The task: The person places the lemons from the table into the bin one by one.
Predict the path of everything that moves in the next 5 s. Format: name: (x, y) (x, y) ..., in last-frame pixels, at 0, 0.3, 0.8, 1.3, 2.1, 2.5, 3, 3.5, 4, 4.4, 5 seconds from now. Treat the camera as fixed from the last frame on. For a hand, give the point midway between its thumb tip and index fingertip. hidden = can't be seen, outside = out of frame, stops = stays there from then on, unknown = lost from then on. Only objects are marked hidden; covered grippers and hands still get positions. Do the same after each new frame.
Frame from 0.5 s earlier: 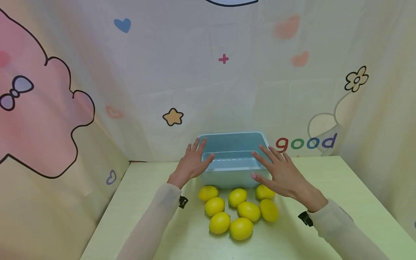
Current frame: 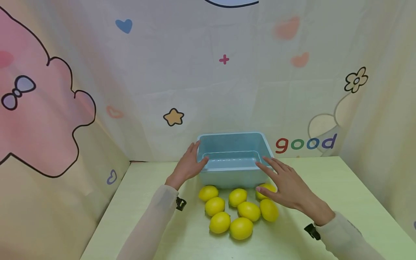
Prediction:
yellow lemon: (269, 210) (269, 210) (269, 210) (269, 210) (269, 210) (271, 213) (272, 214) (272, 206) (274, 196) (271, 182) (265, 161)
right hand: (256, 173) (259, 181) (261, 196) (260, 205) (259, 209) (262, 212) (264, 212) (264, 203) (264, 194) (262, 181) (256, 161)

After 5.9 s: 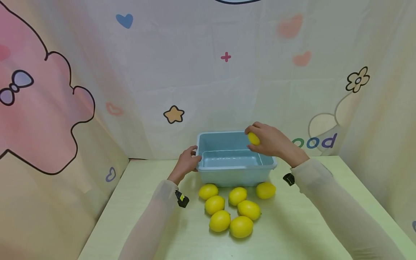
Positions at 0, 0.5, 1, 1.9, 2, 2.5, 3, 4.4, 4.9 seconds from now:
yellow lemon: (254, 139) (249, 139) (243, 139) (243, 136) (243, 137) (248, 149) (229, 164) stops
right hand: (247, 141) (243, 141) (239, 142) (240, 141) (240, 141) (241, 142) (241, 141) (245, 155) (254, 176)

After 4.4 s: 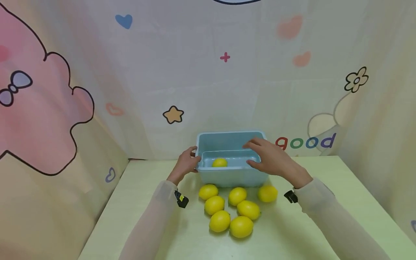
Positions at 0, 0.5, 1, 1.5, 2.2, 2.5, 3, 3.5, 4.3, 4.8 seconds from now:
right hand: (245, 155) (254, 176) (259, 186) (260, 187) (262, 192) (261, 193) (258, 193) (260, 197) (263, 197) (263, 192)

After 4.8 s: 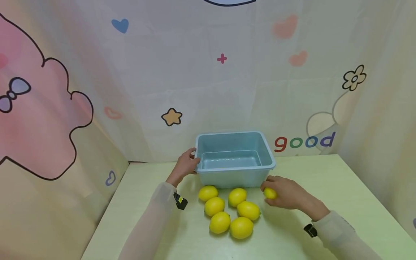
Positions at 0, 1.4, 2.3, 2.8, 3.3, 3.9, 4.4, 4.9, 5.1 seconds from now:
yellow lemon: (270, 193) (265, 156) (253, 135) (244, 132) (241, 135) (243, 143) (246, 154) (249, 165) (249, 165)
right hand: (263, 192) (257, 158) (246, 140) (240, 137) (237, 140) (236, 146) stops

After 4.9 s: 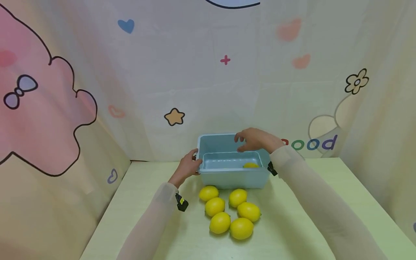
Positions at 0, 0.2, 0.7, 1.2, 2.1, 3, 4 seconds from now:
yellow lemon: (249, 212) (249, 212) (249, 212) (249, 212) (249, 212) (249, 212) (256, 218)
right hand: (237, 146) (237, 147) (239, 151) (242, 157) (247, 180) (246, 206) (250, 215)

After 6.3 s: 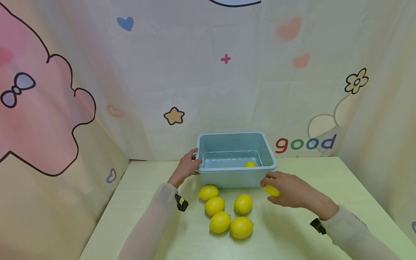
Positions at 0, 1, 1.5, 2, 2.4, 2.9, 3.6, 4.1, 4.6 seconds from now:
yellow lemon: (272, 190) (263, 162) (255, 149) (246, 141) (243, 133) (240, 130) (237, 132) (235, 139) (237, 145)
right hand: (264, 190) (255, 164) (248, 152) (240, 145) (238, 137) (235, 133) (233, 136) (231, 142) (232, 146)

